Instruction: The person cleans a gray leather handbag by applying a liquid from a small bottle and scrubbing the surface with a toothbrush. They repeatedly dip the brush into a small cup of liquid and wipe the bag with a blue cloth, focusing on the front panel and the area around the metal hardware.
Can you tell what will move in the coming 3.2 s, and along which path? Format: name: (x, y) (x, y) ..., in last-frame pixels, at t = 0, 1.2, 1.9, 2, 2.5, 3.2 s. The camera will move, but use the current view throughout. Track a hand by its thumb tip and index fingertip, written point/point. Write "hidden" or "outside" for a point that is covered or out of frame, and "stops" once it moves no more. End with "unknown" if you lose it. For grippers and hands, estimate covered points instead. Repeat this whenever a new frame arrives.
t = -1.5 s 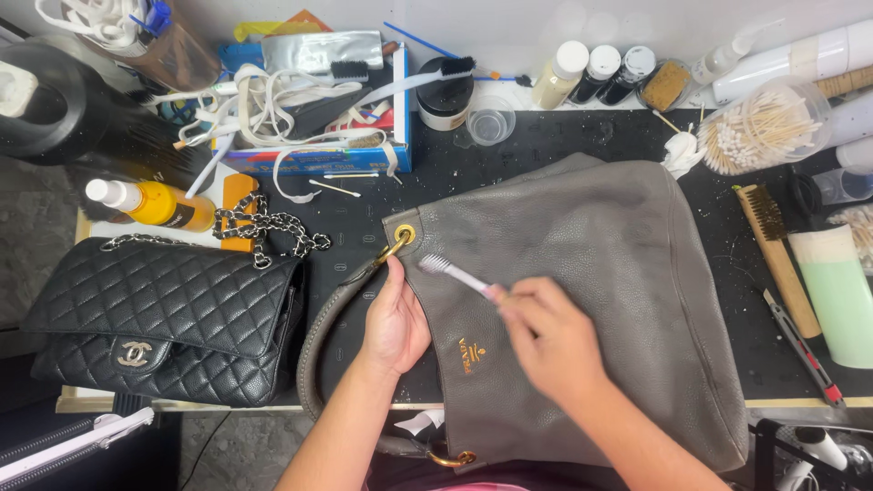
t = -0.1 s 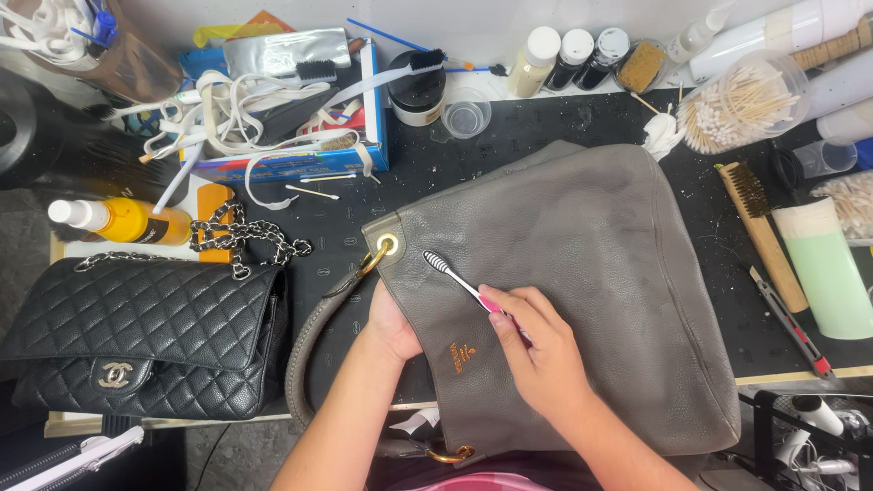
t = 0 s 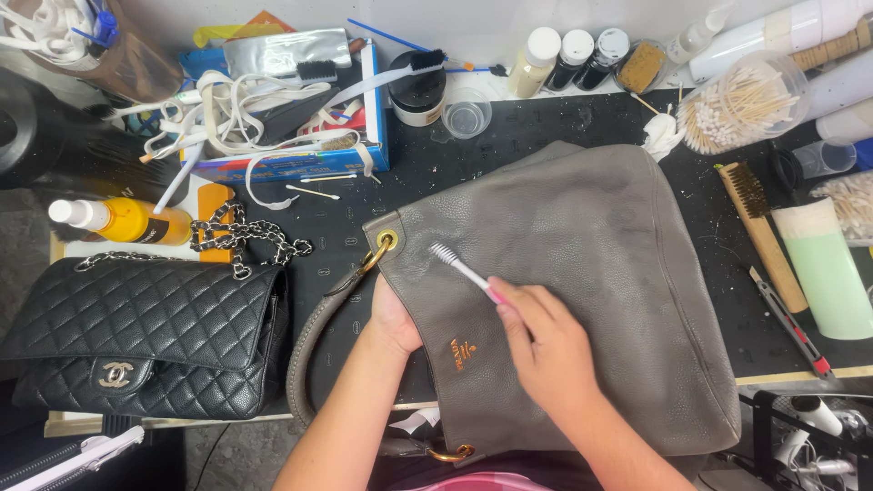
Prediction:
pink and white toothbrush: (486, 288) (510, 127) (524, 252) (521, 258) (475, 299) (475, 281)
left hand: (411, 243)/(451, 242) (407, 247)/(444, 244) (407, 242)/(444, 231) (406, 242)/(445, 232) (406, 237)/(450, 228) (403, 237)/(441, 223)
right hand: (503, 307)/(496, 282) (522, 136)/(519, 131) (535, 275)/(533, 248) (529, 283)/(531, 255) (485, 325)/(483, 294) (496, 301)/(490, 267)

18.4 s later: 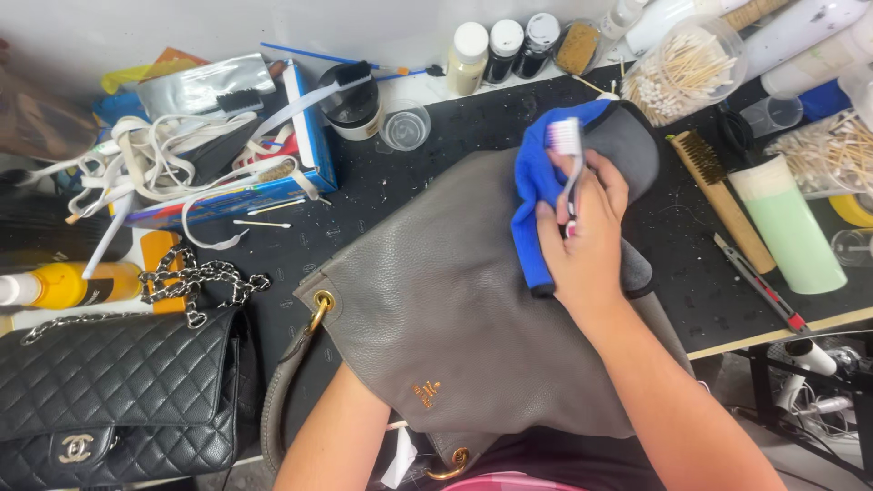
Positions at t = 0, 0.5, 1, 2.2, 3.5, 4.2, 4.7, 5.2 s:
gray leather handbag: hidden hidden hidden (527, 302) (479, 312) stops
pink and white toothbrush: (572, 191) (738, 252) (752, 298) (786, 412) (564, 199) (523, 205) (533, 158) (551, 154)
blue and gray cloth: (576, 184) (614, 223) (680, 245) stops
small clear plastic cup: (405, 128) (405, 128) (405, 128) (405, 128) (405, 128) (405, 128) (405, 128) (414, 154)
right hand: (537, 207)/(551, 160) (657, 246)/(681, 270) (702, 289)/(730, 282) (683, 396)/(738, 416) (550, 208)/(575, 203) (500, 234)/(542, 212) (500, 195)/(515, 167) (510, 187)/(521, 179)

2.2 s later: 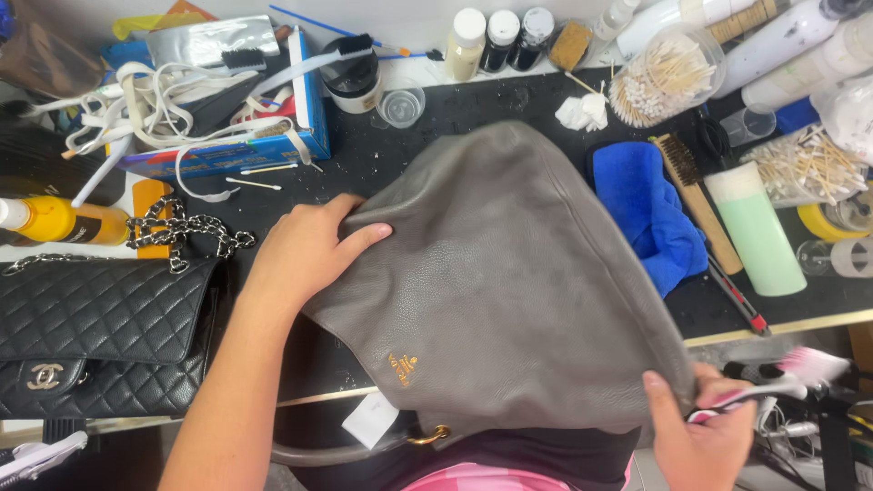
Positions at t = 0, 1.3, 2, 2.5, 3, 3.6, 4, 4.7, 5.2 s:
gray leather handbag: (505, 284) (458, 288) stops
pink and white toothbrush: (743, 396) (542, 183) (505, 189) (515, 143) (533, 141) (548, 142) (617, 158) (668, 196) (670, 212)
small clear plastic cup: (401, 105) (401, 105) (401, 105) (401, 105) (406, 130) (412, 163) (382, 210) (432, 207) (441, 210)
left hand: (387, 232)/(357, 207) (380, 224)/(378, 171) (428, 258)/(413, 192) (383, 164)/(363, 111) (400, 123)/(412, 73) (410, 195)/(410, 123) (390, 242)/(388, 172) (422, 229)/(444, 167) (428, 237)/(459, 166)
right hand: (650, 381)/(700, 400) (529, 191)/(552, 187) (481, 216)/(522, 196) (483, 178)/(498, 152) (493, 171)/(504, 165) (504, 171)/(526, 174) (563, 204)/(592, 201) (609, 235)/(637, 232) (612, 247)/(642, 240)

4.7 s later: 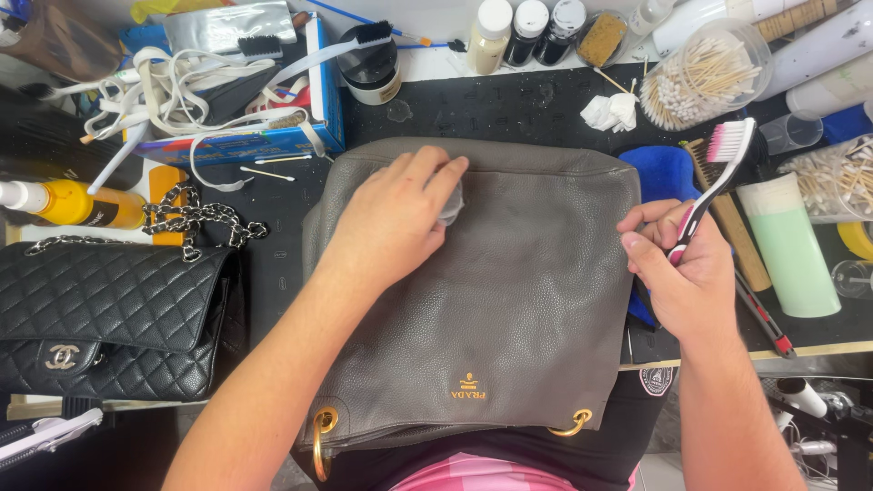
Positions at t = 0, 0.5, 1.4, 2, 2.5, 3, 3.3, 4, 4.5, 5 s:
pink and white toothbrush: (701, 205) (702, 221) (502, 231) (488, 228) (518, 228) (543, 203) (457, 163) (504, 190) (501, 237) (518, 218)
small clear plastic cup: (446, 202) (456, 206) (283, 218) (276, 231) (268, 234) stops
left hand: (434, 224)/(461, 161) (439, 233)/(476, 161) (307, 236)/(253, 178) (298, 261)/(267, 195) (399, 263)/(383, 195) (440, 342)/(460, 283) (436, 348)/(463, 288) (433, 352)/(458, 294) (409, 322)/(424, 292) (391, 260)/(376, 199)
right hand: (632, 242)/(664, 241) (635, 254)/(668, 250) (512, 271)/(518, 261) (511, 244)/(508, 231) (536, 241)/(530, 226) (559, 200)/(546, 189) (484, 160)/(473, 154) (524, 188)/(510, 183) (514, 259)/(506, 239) (525, 243)/(521, 226)

